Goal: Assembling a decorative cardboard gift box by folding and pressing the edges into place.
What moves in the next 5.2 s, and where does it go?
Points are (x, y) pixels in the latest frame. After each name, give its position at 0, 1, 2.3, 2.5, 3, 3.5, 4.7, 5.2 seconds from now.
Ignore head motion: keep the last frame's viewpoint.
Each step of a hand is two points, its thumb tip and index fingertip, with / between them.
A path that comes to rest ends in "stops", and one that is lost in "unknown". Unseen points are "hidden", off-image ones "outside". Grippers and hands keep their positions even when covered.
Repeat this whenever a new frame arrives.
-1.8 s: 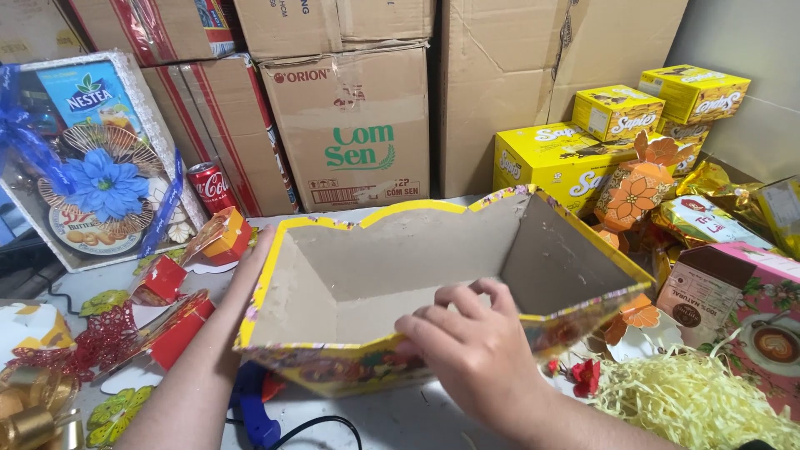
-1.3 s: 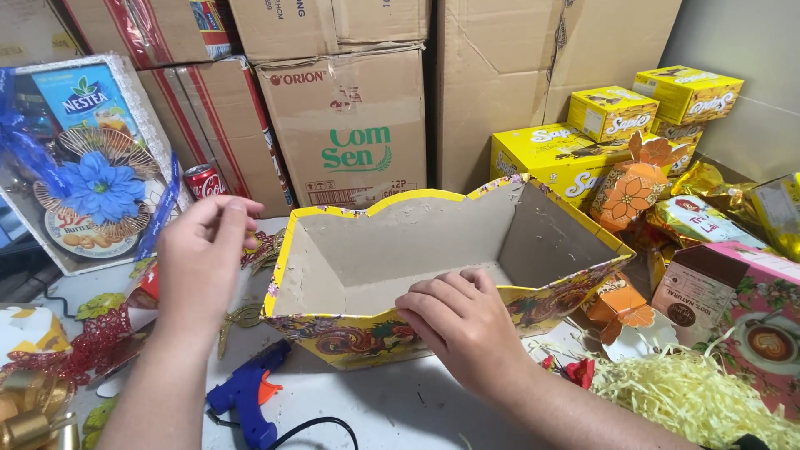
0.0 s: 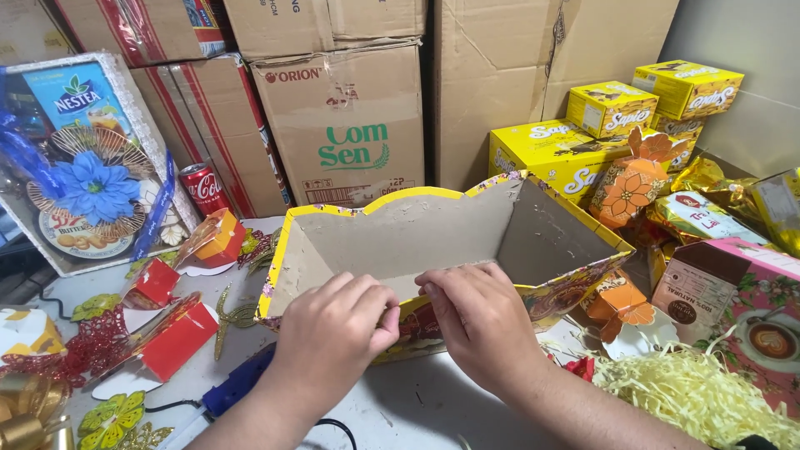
left hand: (386, 302)/(381, 313) (330, 278)/(334, 280) (319, 352)/(303, 325) (325, 337)/(307, 325) (337, 320)/(333, 321) (254, 280)/(268, 296) (277, 342)/(258, 356) (178, 232)/(189, 272)
right hand: (431, 287)/(423, 286) (422, 294)/(418, 290) (419, 298)/(415, 295) stops

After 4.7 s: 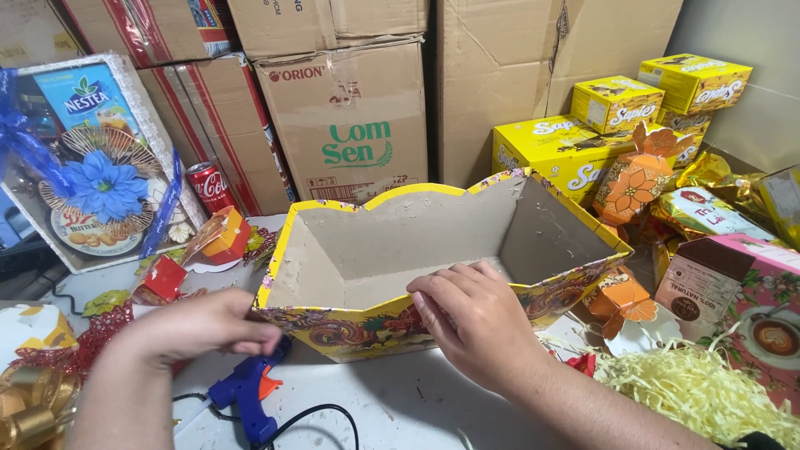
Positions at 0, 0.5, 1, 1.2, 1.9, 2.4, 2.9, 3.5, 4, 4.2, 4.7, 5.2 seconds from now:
left hand: (281, 337)/(263, 350) (183, 228)/(195, 267) (239, 244)/(248, 248) (279, 303)/(266, 314) (253, 290)/(246, 329) (223, 245)/(238, 282) (222, 262)/(251, 275) (404, 344)/(389, 344) (407, 328)/(409, 332) (389, 325)/(398, 332) (427, 394)/(442, 410) (395, 325)/(409, 309)
right hand: (415, 296)/(414, 293) (417, 297)/(414, 293) (417, 296)/(413, 293) (417, 296)/(414, 293) (416, 296)/(413, 293) (416, 296)/(414, 293) (448, 304)/(418, 282) (405, 306)/(391, 294) (402, 308)/(393, 292) (409, 352)/(378, 287) (383, 418)/(370, 355) (411, 330)/(400, 319)

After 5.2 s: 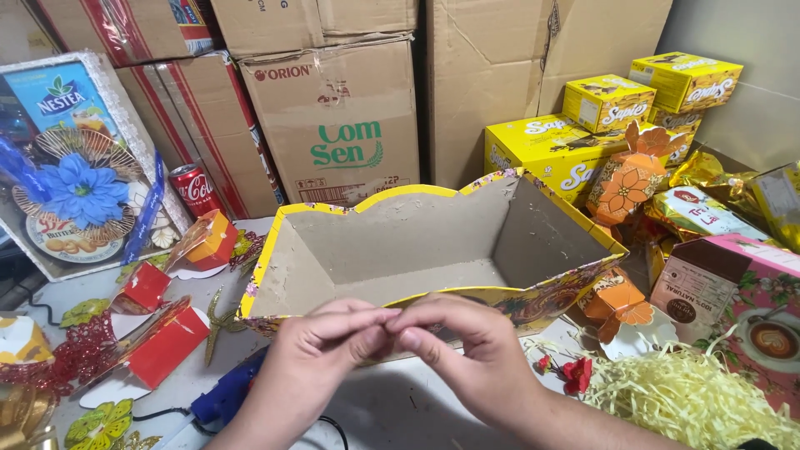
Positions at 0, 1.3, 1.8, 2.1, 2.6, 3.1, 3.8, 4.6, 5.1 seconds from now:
left hand: (384, 335)/(399, 317) (254, 278)/(279, 330) (389, 345)/(402, 333) (366, 323)/(392, 331) (367, 320)/(392, 331) (366, 320)/(390, 330) (365, 323)/(388, 324) (355, 307)/(378, 315) (337, 302)/(363, 295)
right hand: (400, 342)/(388, 329) (435, 302)/(435, 316) (416, 323)/(435, 352) (407, 328)/(403, 332) (397, 349)/(404, 352) (388, 353)/(397, 347) (383, 371)/(411, 373) outside unknown

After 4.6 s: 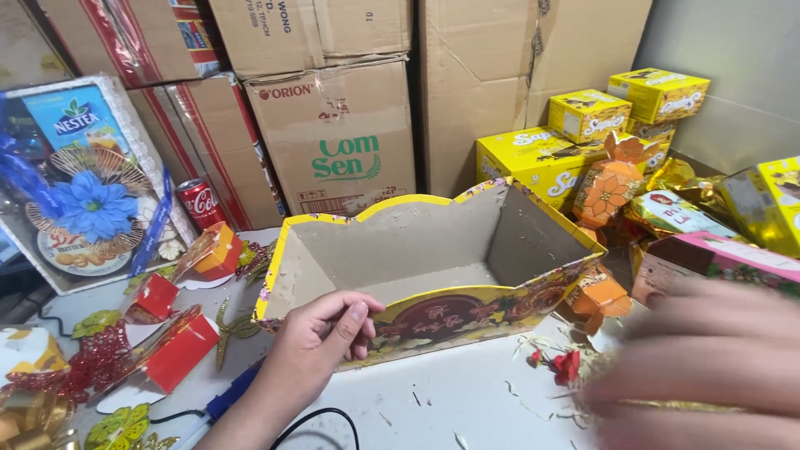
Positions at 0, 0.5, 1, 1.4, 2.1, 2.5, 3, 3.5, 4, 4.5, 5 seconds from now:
yellow decorative cardboard gift box: (415, 275) (415, 275) (415, 275) (415, 275) (415, 275) (415, 275) (422, 272) (426, 293) (431, 300) (439, 317) (440, 316)
left hand: (362, 308)/(382, 315) (345, 303)/(368, 297) (335, 300)/(357, 302) (343, 307)/(365, 311) (344, 312)/(365, 313) (375, 318)/(382, 307) (386, 328)/(392, 315) (354, 334)/(375, 333) (373, 399)/(377, 401) (379, 447)/(382, 447) outside

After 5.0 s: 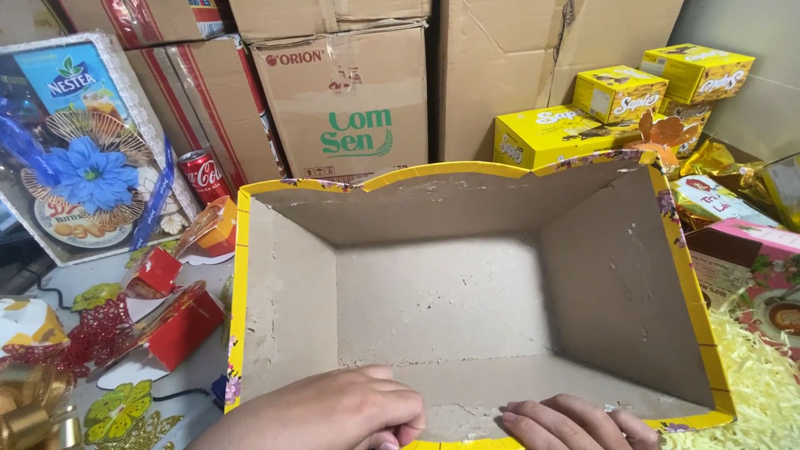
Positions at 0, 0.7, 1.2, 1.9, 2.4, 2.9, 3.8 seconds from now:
left hand: (407, 444)/(394, 449) outside outside/(389, 446) (400, 437)/(403, 443) outside outside (392, 439)/(412, 401)
right hand: (521, 426)/(508, 406) (521, 428)/(506, 409) (527, 423)/(510, 401) (534, 427)/(514, 401) (539, 425)/(514, 398) (535, 426)/(512, 399) (540, 417)/(547, 382)

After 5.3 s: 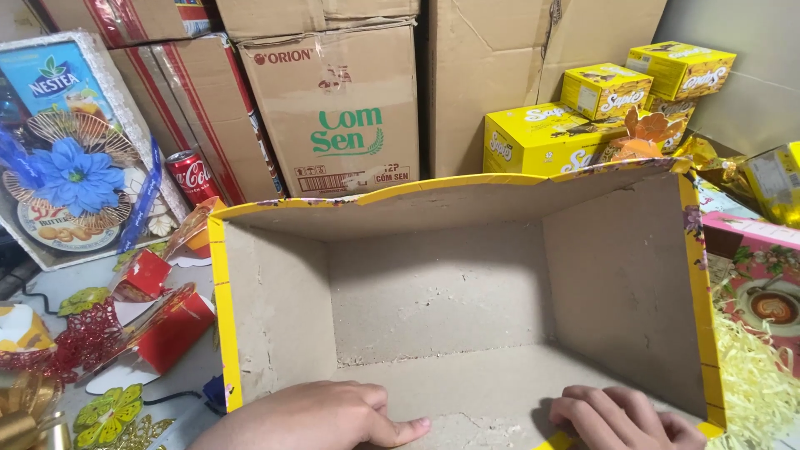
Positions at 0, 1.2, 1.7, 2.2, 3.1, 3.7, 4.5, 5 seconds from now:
yellow decorative cardboard gift box: (452, 310) (453, 318) (450, 316) (444, 321) (428, 322) (421, 323) stops
left hand: (427, 438)/(356, 442) outside/(418, 441) (391, 449)/(425, 437) outside/(426, 432) (588, 418)/(602, 418) (562, 407)/(591, 415) (578, 410)/(614, 428) (561, 410)/(597, 425)
right hand: (575, 420)/(555, 413) (545, 447)/(585, 427) (612, 441)/(623, 411) (685, 400)/(681, 371) (663, 399)/(645, 380) (656, 406)/(649, 392) (650, 403)/(646, 400) (646, 403)/(645, 404)

